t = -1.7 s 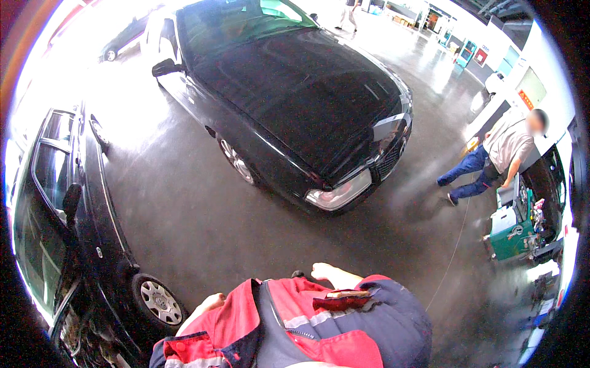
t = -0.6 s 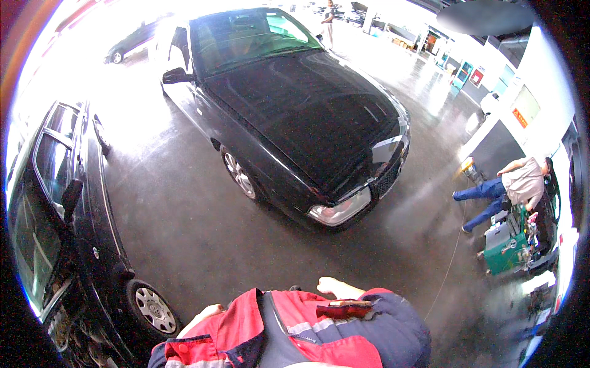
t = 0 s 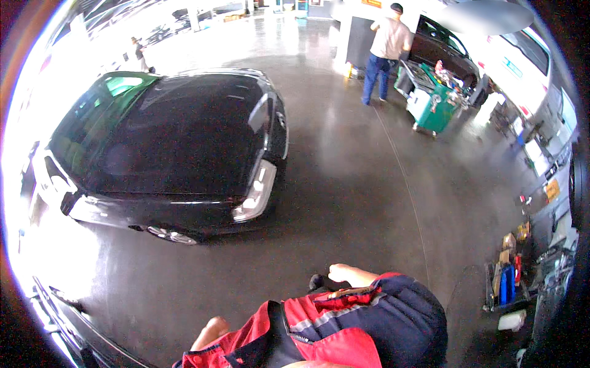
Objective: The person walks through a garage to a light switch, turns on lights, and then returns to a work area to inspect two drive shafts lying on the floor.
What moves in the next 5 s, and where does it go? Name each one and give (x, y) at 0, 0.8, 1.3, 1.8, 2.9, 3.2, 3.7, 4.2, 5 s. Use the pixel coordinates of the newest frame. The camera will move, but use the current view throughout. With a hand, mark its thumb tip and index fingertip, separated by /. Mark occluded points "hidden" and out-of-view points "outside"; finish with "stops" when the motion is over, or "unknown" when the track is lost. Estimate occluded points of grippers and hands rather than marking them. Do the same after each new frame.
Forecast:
left hand: (227, 328)/(225, 326) (270, 244)/(267, 247) (314, 169)/(312, 170) (309, 157)/(308, 157) (347, 92)/(347, 94) (338, 99)/(337, 101) (344, 73)/(343, 74) (346, 67)/(345, 69) (336, 54)/(336, 56)
right hand: (331, 278)/(334, 278) (379, 254)/(382, 256) (385, 213)/(387, 218) (402, 174)/(403, 178) (399, 114)/(401, 118) (399, 92)/(401, 94) (394, 81)/(396, 84) (381, 63)/(383, 65) (366, 17)/(367, 17)

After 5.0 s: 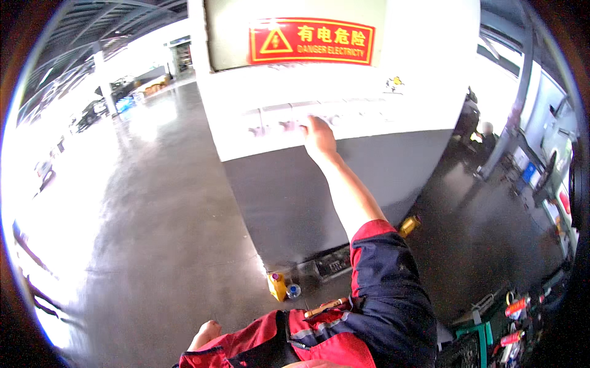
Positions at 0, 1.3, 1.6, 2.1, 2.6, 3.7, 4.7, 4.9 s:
left hand: (220, 329)/(221, 330) (261, 319)/(260, 322) (263, 336)/(262, 339) outside outside outside outside outside
right hand: (303, 126)/(308, 120) (362, 133)/(365, 129) (341, 265)/(339, 262) (350, 282)/(351, 280) (311, 307)/(314, 303) (184, 299)/(186, 297) outside/(150, 366) outside

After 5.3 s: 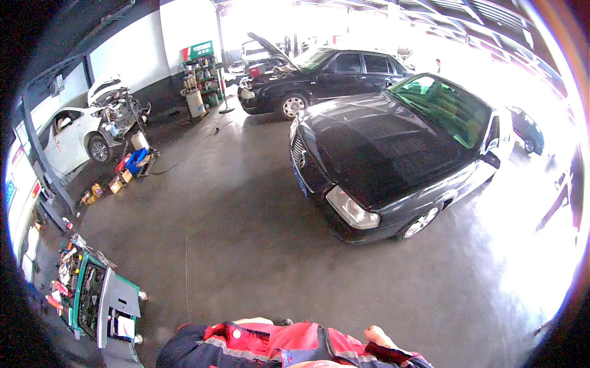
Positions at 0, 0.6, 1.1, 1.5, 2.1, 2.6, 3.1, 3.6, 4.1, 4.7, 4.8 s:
left hand: (269, 327)/(267, 326) (267, 305)/(264, 304) (295, 317)/(293, 315) (306, 298)/(304, 297) (308, 337)/(312, 333) (291, 321)/(295, 317) (263, 367)/(268, 366) outside outside outside outside
right hand: (364, 334)/(367, 334) outside (354, 361)/(355, 364) outside outside outside outside outside outside outside outside

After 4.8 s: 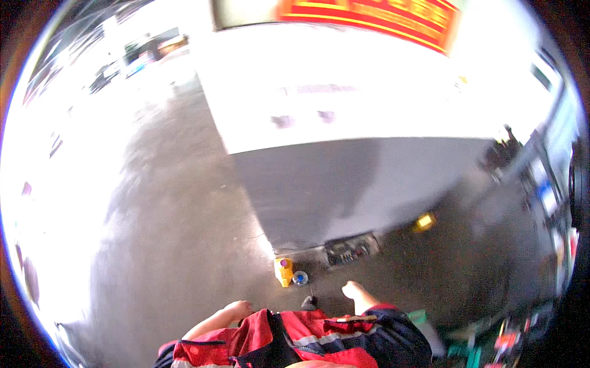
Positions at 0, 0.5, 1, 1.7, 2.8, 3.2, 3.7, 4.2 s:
left hand: (250, 316)/(250, 310) (239, 353)/(237, 353) unknown
right hand: (341, 293)/(345, 292) (308, 284)/(311, 283) (275, 288)/(280, 285) (169, 249)/(172, 247) (104, 257)/(107, 254) (67, 268)/(70, 268) (73, 263)/(76, 261) (55, 266)/(57, 265)

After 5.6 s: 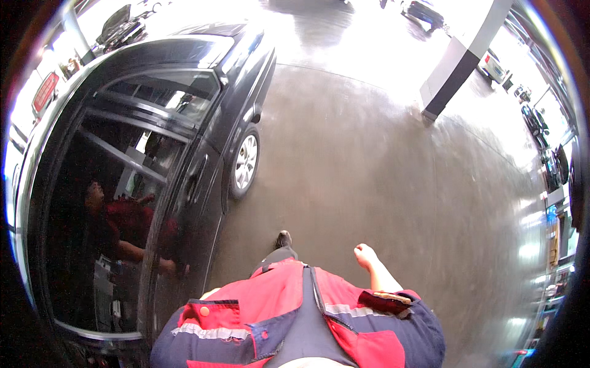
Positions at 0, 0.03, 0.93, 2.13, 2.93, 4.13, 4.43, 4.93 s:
left hand: (225, 293)/(220, 294) (229, 282)/(224, 283) (268, 143)/(265, 148) (266, 47)/(265, 51) (221, 39)/(220, 43) (167, 45)/(167, 47) (162, 55)/(163, 57) (125, 58)/(125, 61)
right hand: (356, 250)/(357, 249) (355, 251)/(356, 250) (370, 106)/(371, 110) (297, 27)/(298, 29) (258, 23)/(261, 24) (187, 31)/(190, 31) (158, 35)/(159, 36) (166, 40)/(169, 41)

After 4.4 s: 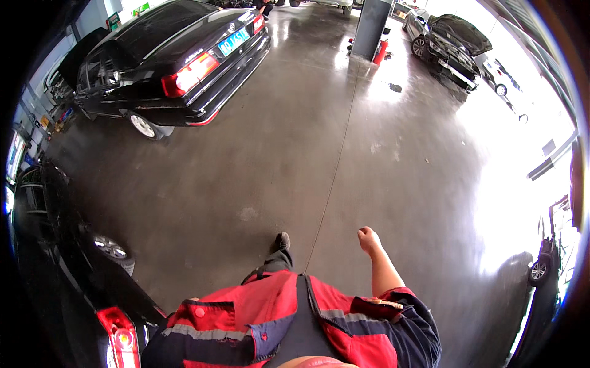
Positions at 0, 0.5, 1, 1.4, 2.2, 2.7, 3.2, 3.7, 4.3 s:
left hand: (207, 304)/(203, 305) (281, 133)/(278, 133) (260, 148)/(255, 152) (276, 83)/(271, 86) (278, 63)/(274, 66) (281, 27)/(279, 29) (276, 35)/(272, 38) (267, 23)/(264, 25) (264, 17)/(262, 19)
right hand: (360, 234)/(360, 234) (369, 241)/(370, 245) (365, 106)/(366, 110) (357, 98)/(360, 103) (337, 44)/(337, 47) (332, 45)/(334, 49) (321, 29)/(321, 29) (296, 18)/(299, 21) (283, 8)/(284, 11)

